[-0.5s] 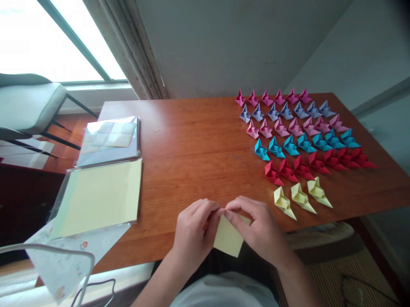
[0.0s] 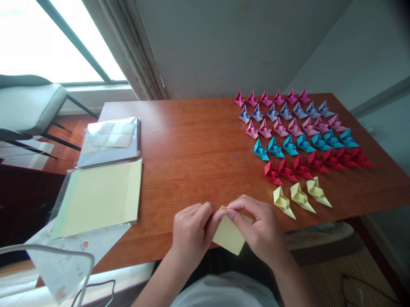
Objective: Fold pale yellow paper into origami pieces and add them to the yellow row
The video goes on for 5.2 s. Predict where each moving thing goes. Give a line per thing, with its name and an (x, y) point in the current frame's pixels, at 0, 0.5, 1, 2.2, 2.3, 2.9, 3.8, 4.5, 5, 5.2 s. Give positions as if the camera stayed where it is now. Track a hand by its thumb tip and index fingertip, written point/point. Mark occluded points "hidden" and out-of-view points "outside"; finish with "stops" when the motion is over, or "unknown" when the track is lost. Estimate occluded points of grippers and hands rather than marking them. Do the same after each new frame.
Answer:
pale yellow folded paper: (231, 230) (231, 226) (229, 228) (236, 218) (233, 216) (229, 208) (238, 207) (210, 195) stops
left hand: (220, 211)/(212, 226) (212, 219)/(204, 235) (220, 209)/(217, 219) (218, 214)/(213, 229) (215, 211)/(212, 225) (209, 207)/(209, 216) (218, 221)/(217, 197) (192, 196)/(201, 182) (195, 198)/(208, 185) (194, 197)/(208, 185)
right hand: (227, 210)/(228, 220) (232, 203)/(231, 210) (225, 209)/(226, 218) (236, 199)/(235, 203) (242, 195)/(236, 199) (251, 192)/(243, 194) (237, 202)/(235, 201) (228, 185)/(223, 182) stops

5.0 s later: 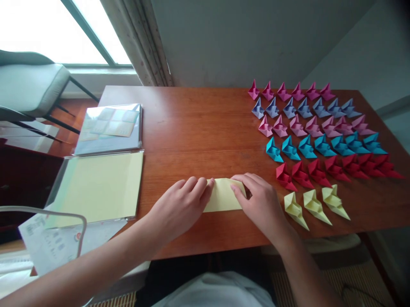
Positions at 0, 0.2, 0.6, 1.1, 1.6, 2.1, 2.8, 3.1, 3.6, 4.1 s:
left hand: (198, 197)/(213, 183) (197, 196)/(213, 183) (199, 198)/(216, 183) (200, 197)/(214, 183) (201, 197)/(213, 180) (202, 198)/(213, 182) (206, 207)/(219, 195) (205, 211)/(217, 201) stops
right hand: (234, 185)/(230, 184) (234, 185)/(230, 183) (238, 198)/(225, 193) (230, 213)/(218, 209) (230, 214)/(220, 209) (229, 213)/(220, 209) (229, 213)/(220, 208) (231, 214)/(219, 210) (222, 181)/(220, 184) (216, 178)/(228, 181)

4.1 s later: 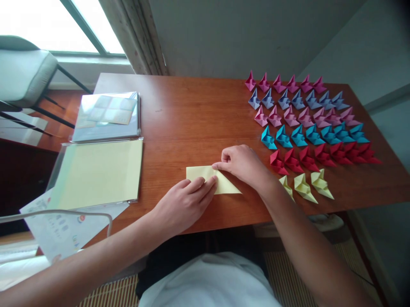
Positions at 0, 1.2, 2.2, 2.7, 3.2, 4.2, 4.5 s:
pale yellow folded paper: (213, 180) (213, 183) (215, 175) (215, 152) (224, 166) (219, 171) (220, 170)
left hand: (202, 196)/(214, 187) (198, 204)/(205, 192) (213, 190)/(223, 182) (220, 161)/(217, 158) (213, 163)/(214, 156) (204, 171)/(216, 162) (204, 172)/(217, 163)
right hand: (213, 165)/(224, 168) (221, 186)/(225, 176) (227, 183)/(229, 183) (220, 180)/(216, 164) (238, 159)/(240, 148) (236, 164)/(230, 162) (236, 167)/(228, 159)

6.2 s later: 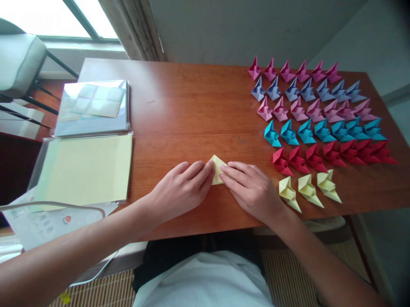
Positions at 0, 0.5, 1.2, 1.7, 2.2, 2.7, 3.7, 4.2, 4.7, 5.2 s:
pale yellow folded paper: (215, 171) (215, 171) (216, 170) (215, 171) (220, 172) (220, 171) (217, 190) (224, 176) (225, 179) (226, 184)
left hand: (203, 180)/(212, 171) (205, 181)/(215, 170) (205, 180)/(217, 171) (206, 180)/(216, 171) (205, 179)/(215, 171) (205, 179)/(216, 171) (212, 177)/(209, 159) (214, 172)/(209, 170) (216, 172)/(213, 167) (218, 173)/(219, 167)
right hand: (229, 183)/(219, 176) (231, 183)/(218, 176) (231, 183)/(218, 177) (231, 183)/(216, 178) (217, 153)/(225, 157) (240, 172)/(252, 173) (234, 173)/(231, 176) (245, 168)/(237, 167) (226, 183)/(220, 185) (233, 198)/(225, 185)

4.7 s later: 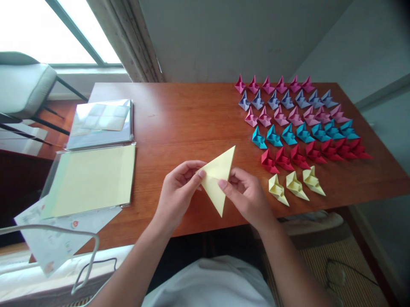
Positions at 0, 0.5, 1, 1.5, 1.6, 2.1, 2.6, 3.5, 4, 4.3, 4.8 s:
pale yellow folded paper: (218, 177) (218, 181) (217, 180) (219, 182) (218, 183) (217, 179) (218, 180) (219, 184) (205, 177) (200, 174) (209, 177)
left hand: (209, 171)/(208, 168) (211, 171)/(212, 168) (210, 171)/(211, 167) (213, 173)/(214, 170) (212, 173)/(213, 169) (215, 175)/(213, 165) (229, 195)/(220, 169) (214, 184)/(217, 167) (211, 177)/(211, 163) (210, 172)/(207, 160) (203, 178)/(209, 162)
right hand: (218, 180)/(214, 183) (223, 190)/(218, 182) (222, 188)/(217, 183) (226, 179)/(217, 175) (226, 179)/(218, 175) (223, 179)/(219, 174) (219, 184)/(218, 174) (226, 180)/(217, 174) (218, 186)/(204, 172) (216, 187)/(203, 171) (220, 180)/(212, 163)

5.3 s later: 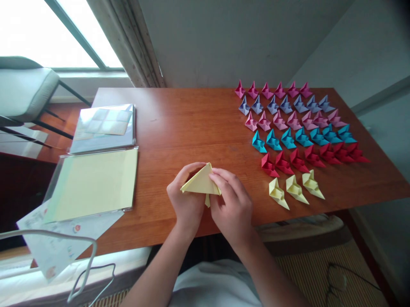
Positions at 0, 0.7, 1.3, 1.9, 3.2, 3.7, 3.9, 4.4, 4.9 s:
pale yellow folded paper: (203, 182) (217, 182) (216, 188) (217, 192) (219, 194) (221, 193) (219, 197) (211, 185) (205, 178)
left hand: (205, 176)/(207, 167) (203, 183)/(210, 159) (221, 185)/(218, 176) (231, 196)/(223, 187) (220, 186)/(219, 188) (217, 183)/(218, 188) (230, 201)/(223, 201) (215, 181)/(212, 185) (205, 172)/(204, 175)
right hand: (217, 188)/(205, 175) (234, 183)/(220, 175) (233, 188)/(226, 176) (219, 179)/(220, 182) (226, 177)/(225, 182) (224, 177)/(222, 183) (219, 182)/(219, 189) (232, 173)/(224, 178) (217, 184)/(216, 187)

